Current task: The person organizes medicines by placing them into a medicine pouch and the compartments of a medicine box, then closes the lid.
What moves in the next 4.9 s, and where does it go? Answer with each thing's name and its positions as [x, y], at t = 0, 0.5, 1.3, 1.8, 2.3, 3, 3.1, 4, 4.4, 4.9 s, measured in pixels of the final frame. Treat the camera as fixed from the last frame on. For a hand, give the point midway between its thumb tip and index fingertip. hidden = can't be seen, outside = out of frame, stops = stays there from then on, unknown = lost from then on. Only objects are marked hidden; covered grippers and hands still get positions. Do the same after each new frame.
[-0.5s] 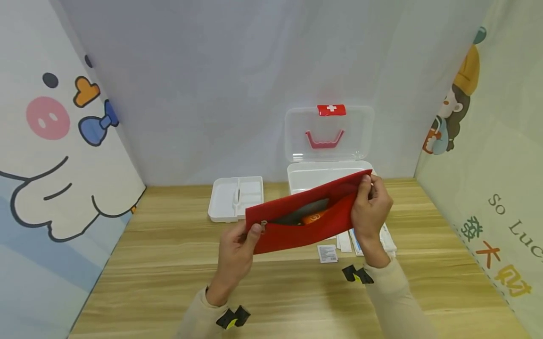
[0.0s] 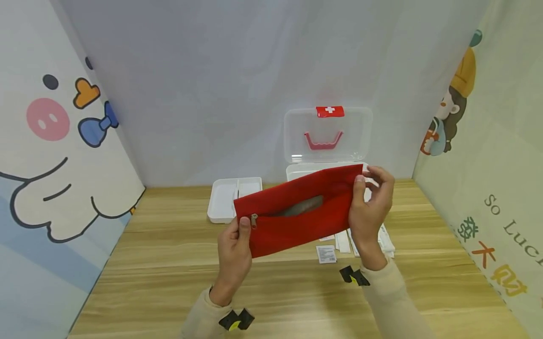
red zippered pouch: [299, 210] [297, 201] [297, 196] [298, 196] [305, 203] [305, 205] [303, 205] [292, 209] [279, 214] [277, 216]
left hand: [252, 217] [257, 214] [265, 212] [267, 212] [265, 213] [260, 213] [259, 213] [251, 213] [234, 216] [226, 213]
right hand: [356, 173] [291, 211] [265, 216] [271, 214] [268, 214] [277, 215] [280, 214] [294, 208] [315, 201] [336, 197]

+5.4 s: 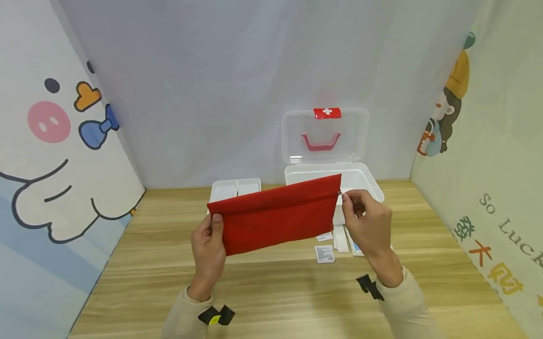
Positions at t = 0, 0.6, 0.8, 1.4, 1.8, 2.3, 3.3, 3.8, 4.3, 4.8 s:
red zippered pouch: [277, 216] [290, 213] [293, 214] [314, 203] [332, 186] [339, 169] [335, 185] [334, 191] stops
left hand: [225, 212] [236, 206] [239, 206] [254, 191] [274, 174] [286, 158] [292, 176] stops
right hand: [338, 196] [340, 189] [344, 190] [364, 184] [380, 166] [382, 149] [368, 168] [367, 176] stops

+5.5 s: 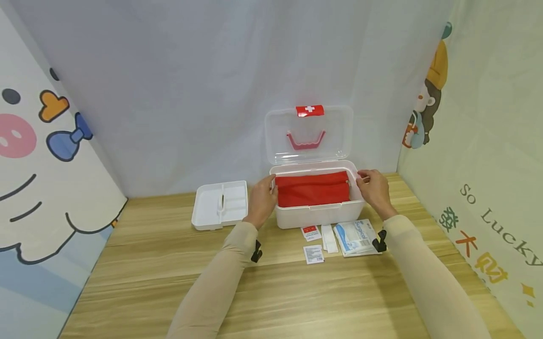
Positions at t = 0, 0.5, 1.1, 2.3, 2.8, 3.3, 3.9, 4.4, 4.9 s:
white compartment tray: [221, 204] [221, 204] [221, 204] [221, 204] [213, 208] [213, 209] [204, 196] [208, 192] [221, 199]
left hand: [272, 179] [267, 176] [235, 171] [187, 197] [194, 210] [196, 214] [188, 202] [192, 194] [205, 199]
right hand: [350, 175] [348, 167] [319, 155] [242, 186] [245, 208] [245, 211] [243, 198] [256, 190] [275, 198]

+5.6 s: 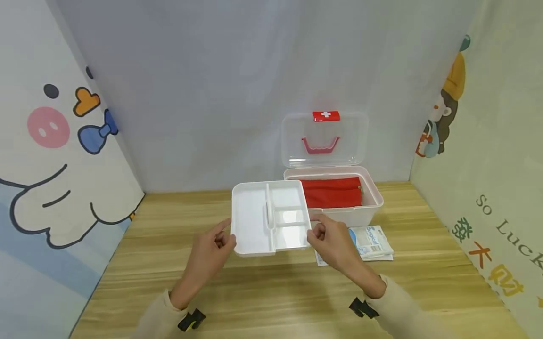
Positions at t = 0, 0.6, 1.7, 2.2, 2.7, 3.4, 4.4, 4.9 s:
white compartment tray: [270, 218] [275, 250] [278, 273] [278, 272] [278, 272] [275, 269] [276, 263] [280, 260]
left hand: [233, 224] [237, 256] [244, 276] [243, 275] [243, 274] [238, 269] [243, 234] [249, 229]
right hand: [304, 223] [306, 255] [303, 275] [306, 265] [300, 235] [305, 240] [308, 266] [309, 264]

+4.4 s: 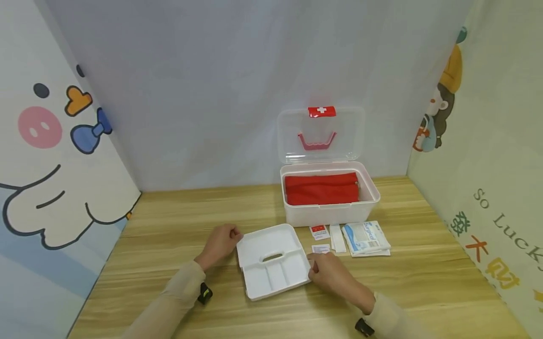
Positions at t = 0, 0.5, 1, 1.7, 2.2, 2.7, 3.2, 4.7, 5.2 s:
small white printed sachet: [321, 250] [321, 250] [321, 250] [321, 250] [321, 250] [320, 252] [320, 252] [259, 268] [258, 276]
left hand: [240, 232] [246, 227] [246, 247] [246, 251] stops
right hand: [305, 263] [306, 261] [306, 261] [306, 252] [313, 244] [314, 246] [317, 239] [257, 255] [256, 264]

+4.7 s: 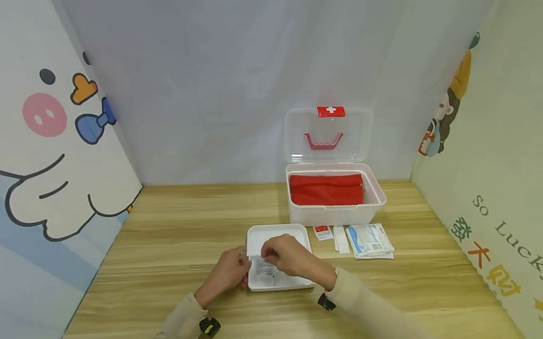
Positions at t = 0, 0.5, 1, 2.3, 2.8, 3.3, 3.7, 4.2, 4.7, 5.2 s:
right hand: [262, 254] [260, 263] [261, 264] [308, 220] [328, 228] [334, 235] [334, 233] [334, 233] [336, 227] [334, 222]

